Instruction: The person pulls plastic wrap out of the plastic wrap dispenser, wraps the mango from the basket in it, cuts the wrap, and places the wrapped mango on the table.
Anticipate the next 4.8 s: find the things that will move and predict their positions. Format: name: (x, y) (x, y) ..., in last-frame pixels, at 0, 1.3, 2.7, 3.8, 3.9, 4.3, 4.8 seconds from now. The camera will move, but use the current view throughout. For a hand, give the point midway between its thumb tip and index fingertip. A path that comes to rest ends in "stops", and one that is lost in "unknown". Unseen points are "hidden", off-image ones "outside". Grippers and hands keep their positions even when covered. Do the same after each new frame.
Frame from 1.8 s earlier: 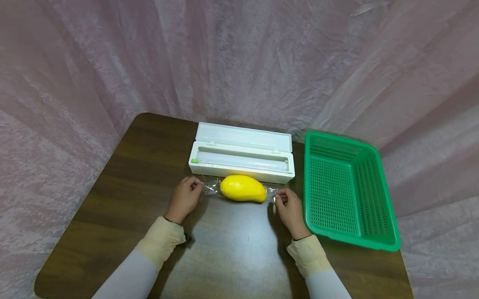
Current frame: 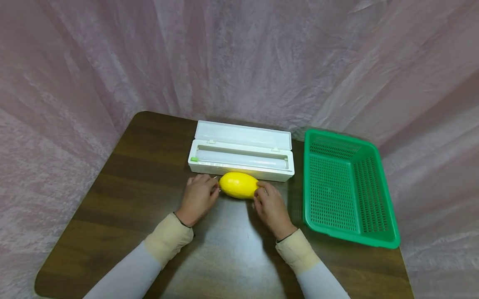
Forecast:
left hand: (217, 188) (219, 182) (237, 186) (236, 183) (236, 183) (236, 182) (236, 178)
right hand: (253, 196) (255, 186) (244, 186) stops

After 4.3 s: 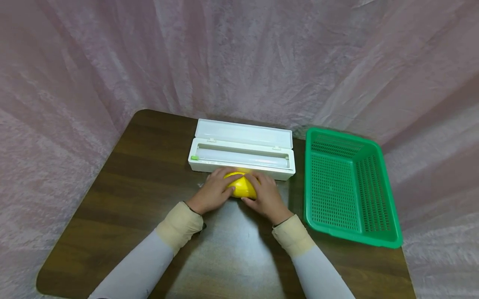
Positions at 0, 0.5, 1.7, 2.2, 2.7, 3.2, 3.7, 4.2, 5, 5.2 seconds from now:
left hand: (237, 181) (236, 177) (240, 190) (240, 186) (240, 183) (241, 179) stops
right hand: (242, 186) (242, 186) (243, 182) (243, 181) (247, 177) stops

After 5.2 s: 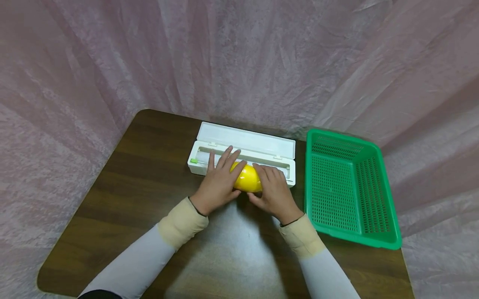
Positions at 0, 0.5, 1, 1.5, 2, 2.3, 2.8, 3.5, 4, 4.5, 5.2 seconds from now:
yellow mango: (245, 178) (249, 176) (249, 168) (250, 160) (252, 152) (254, 148) (256, 140) (259, 132) (263, 129) (258, 156) (248, 202)
clear plastic wrap sheet: (245, 175) (249, 174) (249, 168) (250, 162) (251, 155) (253, 152) (254, 148) (256, 145) (257, 144) (256, 157) (248, 191)
left hand: (242, 177) (245, 175) (247, 168) (247, 160) (250, 151) (252, 147) (254, 140) (257, 131) (259, 130) (254, 156) (245, 202)
right hand: (249, 178) (250, 177) (250, 172) (252, 164) (255, 155) (257, 152) (259, 144) (263, 135) (266, 134) (260, 161) (249, 205)

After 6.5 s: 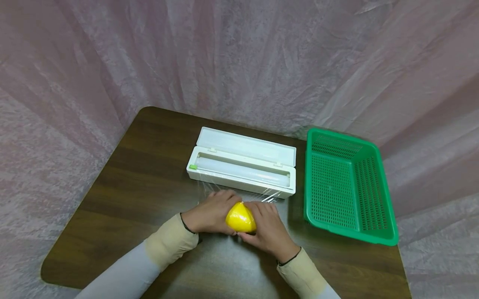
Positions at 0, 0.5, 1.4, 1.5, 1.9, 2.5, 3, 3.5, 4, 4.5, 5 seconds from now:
yellow mango: (240, 217) (242, 214) (242, 204) (243, 203) (242, 197) (242, 188) (243, 184) (245, 179) (248, 172) (250, 162) (252, 154)
clear plastic wrap sheet: (240, 198) (242, 198) (242, 194) (242, 194) (242, 190) (240, 185) (242, 183) (244, 178) (247, 172) (250, 164) (252, 159)
left hand: (238, 217) (237, 214) (237, 203) (237, 202) (237, 195) (238, 181) (239, 176) (243, 174) (242, 170) (244, 161) (246, 154)
right hand: (239, 218) (240, 214) (245, 203) (246, 202) (243, 201) (244, 195) (246, 187) (247, 179) (249, 172) (252, 161) (255, 157)

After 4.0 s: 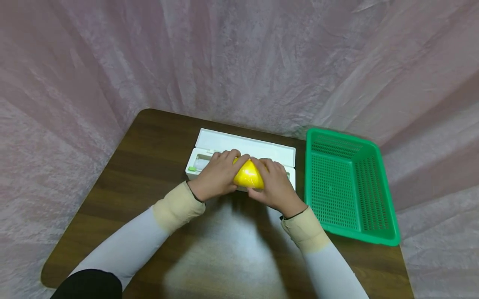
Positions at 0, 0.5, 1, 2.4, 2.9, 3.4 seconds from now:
yellow mango: (247, 174) (249, 163) (251, 155) (260, 133) (258, 149) (252, 191)
clear plastic wrap sheet: (246, 174) (249, 165) (250, 160) (255, 148) (254, 160) (250, 189)
left hand: (241, 172) (242, 162) (244, 155) (251, 132) (248, 148) (242, 186)
right hand: (248, 173) (250, 162) (253, 157) (260, 135) (260, 150) (254, 188)

